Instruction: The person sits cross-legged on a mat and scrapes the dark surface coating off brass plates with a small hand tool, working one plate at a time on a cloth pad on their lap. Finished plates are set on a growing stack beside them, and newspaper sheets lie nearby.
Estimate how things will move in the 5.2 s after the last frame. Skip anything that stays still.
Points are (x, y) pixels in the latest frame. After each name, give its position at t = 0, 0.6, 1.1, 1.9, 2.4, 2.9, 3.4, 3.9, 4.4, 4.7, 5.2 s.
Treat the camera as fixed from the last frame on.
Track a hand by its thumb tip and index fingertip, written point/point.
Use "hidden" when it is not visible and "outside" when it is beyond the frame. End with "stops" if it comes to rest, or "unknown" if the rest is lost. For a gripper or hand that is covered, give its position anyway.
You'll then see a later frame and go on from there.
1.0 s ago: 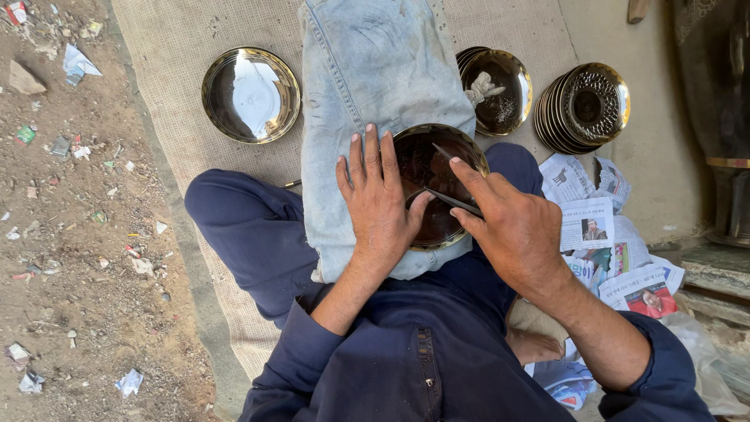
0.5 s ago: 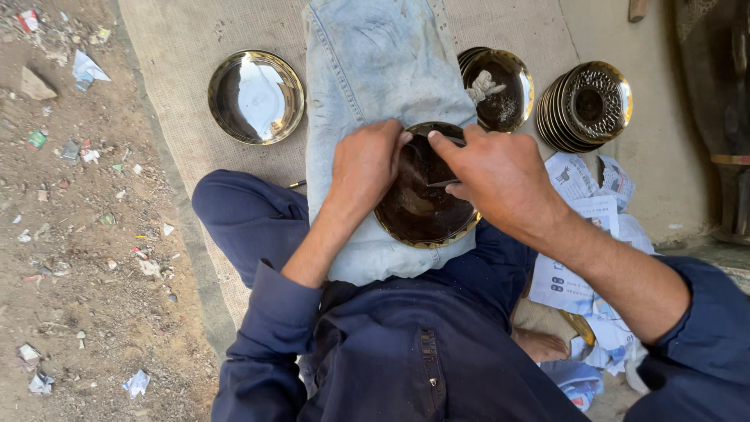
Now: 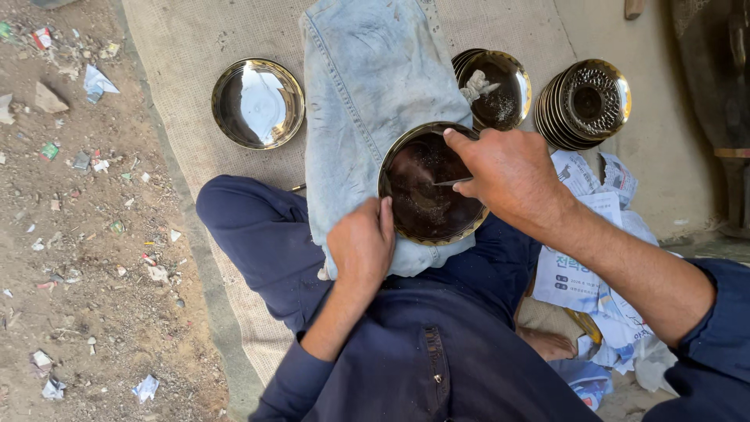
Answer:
dark-coated brass plate: (435, 184) (423, 201) (420, 203) (422, 199) (420, 199) (419, 199) (417, 201) (428, 198) (427, 199) (430, 200) (329, 146)
metal divider scraping tool: (454, 173) (448, 190) (445, 198) (444, 192) (443, 195) (441, 196) (439, 196) (450, 194) (452, 197) (459, 202) (533, 228)
left hand: (388, 199)/(377, 214) (374, 197)/(366, 212) (383, 167)/(371, 179) (374, 211)/(365, 230) (391, 158)/(374, 168) (400, 148)/(381, 152) (371, 193)/(353, 206) (379, 212)/(369, 230) (395, 163)/(381, 172) (383, 217)/(374, 237) (291, 169)/(311, 183)
right hand: (458, 190)/(447, 132) (447, 204)/(429, 151) (444, 210)/(427, 156) (444, 206)/(430, 153) (445, 207)/(431, 154) (441, 208)/(431, 158) (439, 209)/(426, 156) (450, 208)/(440, 155) (452, 211)/(445, 158) (459, 215)/(460, 160) (521, 228)/(528, 217)

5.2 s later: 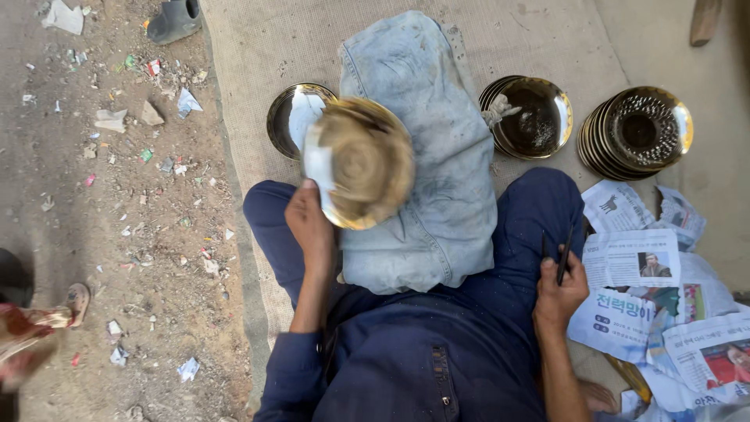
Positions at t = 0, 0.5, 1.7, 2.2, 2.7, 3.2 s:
dark-coated brass plate: (357, 163) (306, 116) stops
dark-coated brass plate: (532, 117) (532, 117) (548, 121) (526, 97) (436, 203) (430, 201)
metal divider scraping tool: (559, 260) (553, 244) (567, 255) (563, 251) (549, 238) (451, 210)
left hand: (310, 180)/(329, 194) (306, 136)/(324, 161) (597, 110)/(592, 100) (502, 169)/(482, 167) (427, 228)/(401, 187) (428, 214)/(379, 158)
right hand: (544, 258)/(555, 248) (538, 242)/(555, 232) (554, 255)/(568, 243) (552, 251)/(563, 239) (517, 242)/(557, 208) (444, 231)/(445, 177)

